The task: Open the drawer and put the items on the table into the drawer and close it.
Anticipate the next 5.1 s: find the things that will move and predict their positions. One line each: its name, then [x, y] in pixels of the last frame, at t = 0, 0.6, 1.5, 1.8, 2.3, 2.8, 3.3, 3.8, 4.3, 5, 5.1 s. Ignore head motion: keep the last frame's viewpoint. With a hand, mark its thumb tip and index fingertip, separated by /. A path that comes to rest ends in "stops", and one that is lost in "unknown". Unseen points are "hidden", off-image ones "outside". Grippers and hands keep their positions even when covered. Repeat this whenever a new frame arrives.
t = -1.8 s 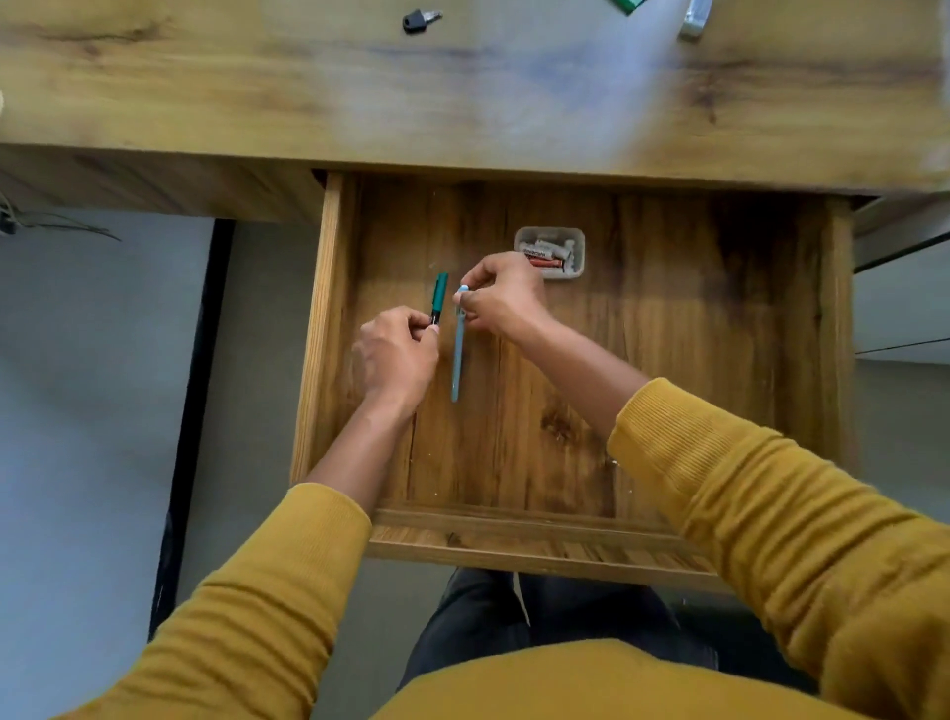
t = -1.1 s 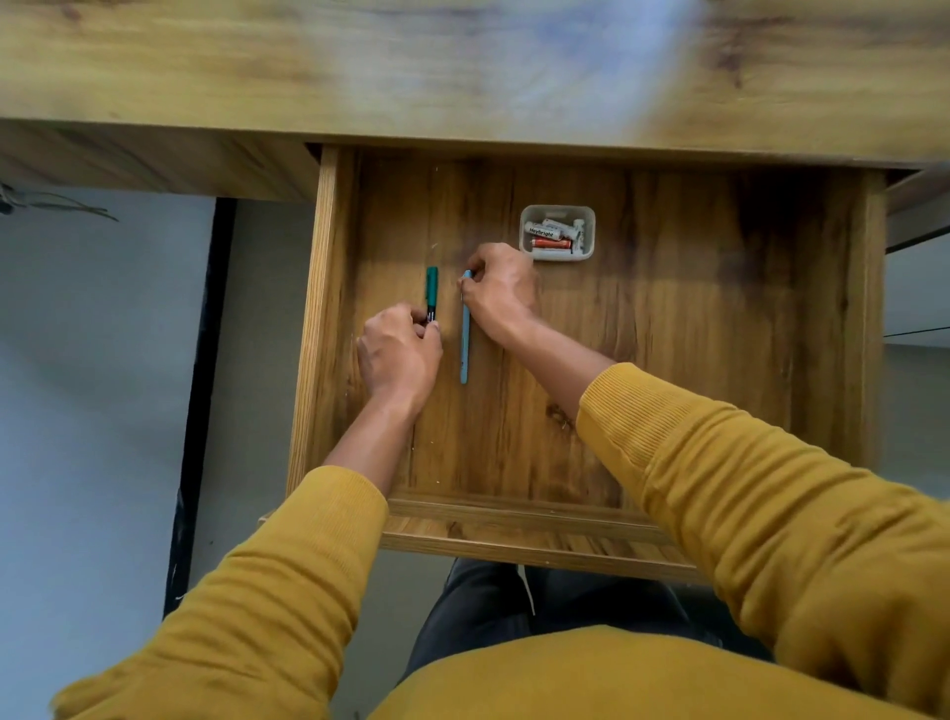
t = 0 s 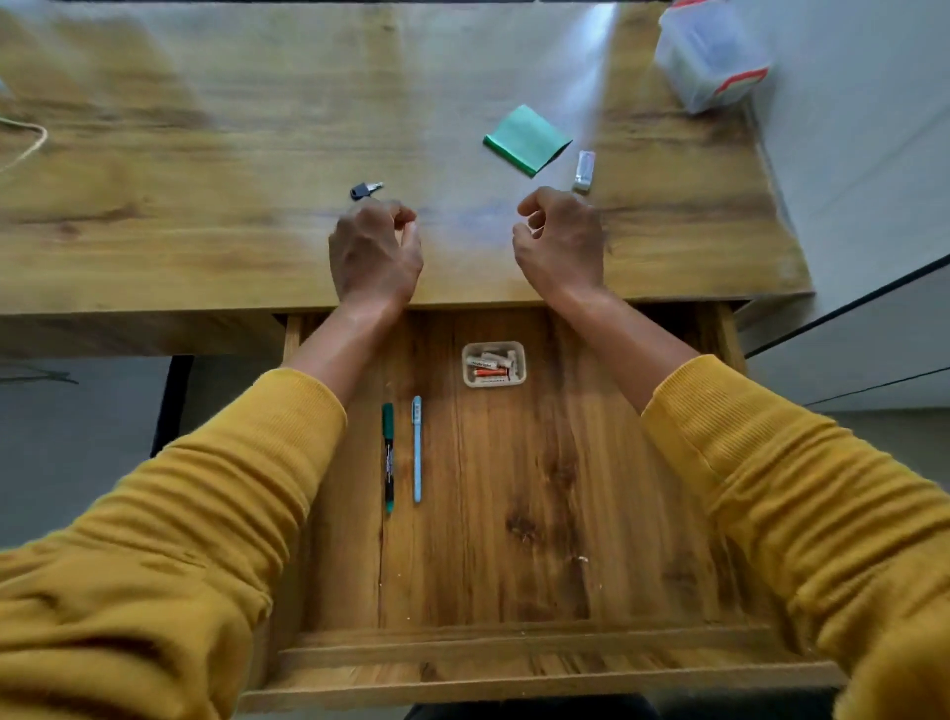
small key with black head: [365, 190] [378, 183] [448, 394] [472, 468] [474, 490] stops
white eraser: [583, 171] [583, 164] [518, 347] [506, 434] [501, 470] stops
green sticky note pad: [527, 140] [527, 140] [527, 140] [527, 140] [527, 140] [527, 140] [527, 140] [532, 134] [534, 132] [554, 253] [553, 302]
left hand: [409, 216]/[406, 210] [366, 182]/[377, 182] [456, 357]/[465, 341] [469, 452]/[466, 435] [471, 471]/[466, 459] [469, 440]/[459, 423] [490, 229]/[489, 226] [519, 143]/[503, 120] [509, 159]/[496, 132] [503, 253]/[503, 251] [501, 302]/[500, 297]
right hand: [519, 219]/[525, 204] [571, 171]/[591, 157] [519, 361]/[522, 338] [501, 441]/[505, 426] [488, 478]/[509, 458] [502, 446]/[520, 436] [556, 205]/[564, 195] [557, 138]/[569, 126] [562, 142]/[563, 120] [580, 264]/[579, 254] [580, 304]/[581, 293]

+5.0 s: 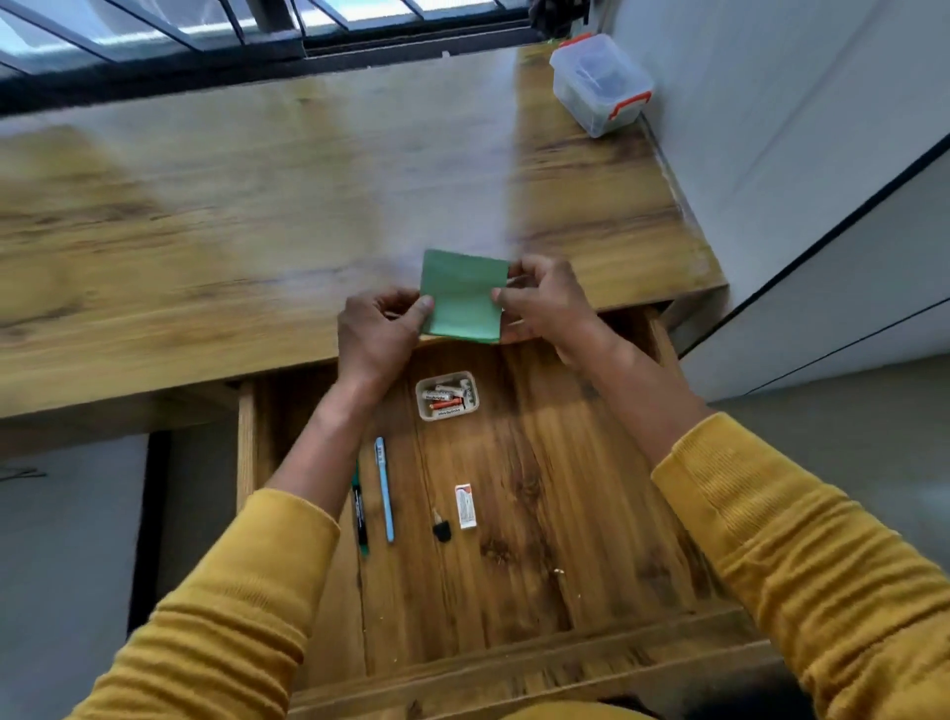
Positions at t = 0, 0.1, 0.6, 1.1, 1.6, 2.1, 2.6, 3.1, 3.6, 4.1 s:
green sticky note pad: [463, 295] [469, 341] [511, 446] [518, 440] [516, 495] [516, 495] [516, 495] [516, 495] [516, 495] hidden
wooden drawer: [497, 512] [497, 512] [497, 512] [497, 512] [497, 512] [493, 504] [494, 501] [486, 450] [476, 418] [467, 391]
left hand: [426, 298]/[427, 296] [431, 343]/[432, 337] [478, 442]/[474, 446] [489, 447]/[478, 453] [484, 484]/[482, 484] [499, 679]/[489, 660] [489, 667]/[481, 638] [491, 630]/[465, 587] [478, 549]/[449, 498] [465, 469]/[426, 390]
right hand: [498, 297]/[496, 288] [506, 334]/[506, 323] [537, 428]/[535, 415] [534, 428]/[544, 414] [502, 467]/[505, 459] [503, 672]/[505, 650] [516, 661]/[512, 650] [502, 583]/[504, 578] [486, 544]/[481, 523] [472, 468]/[467, 380]

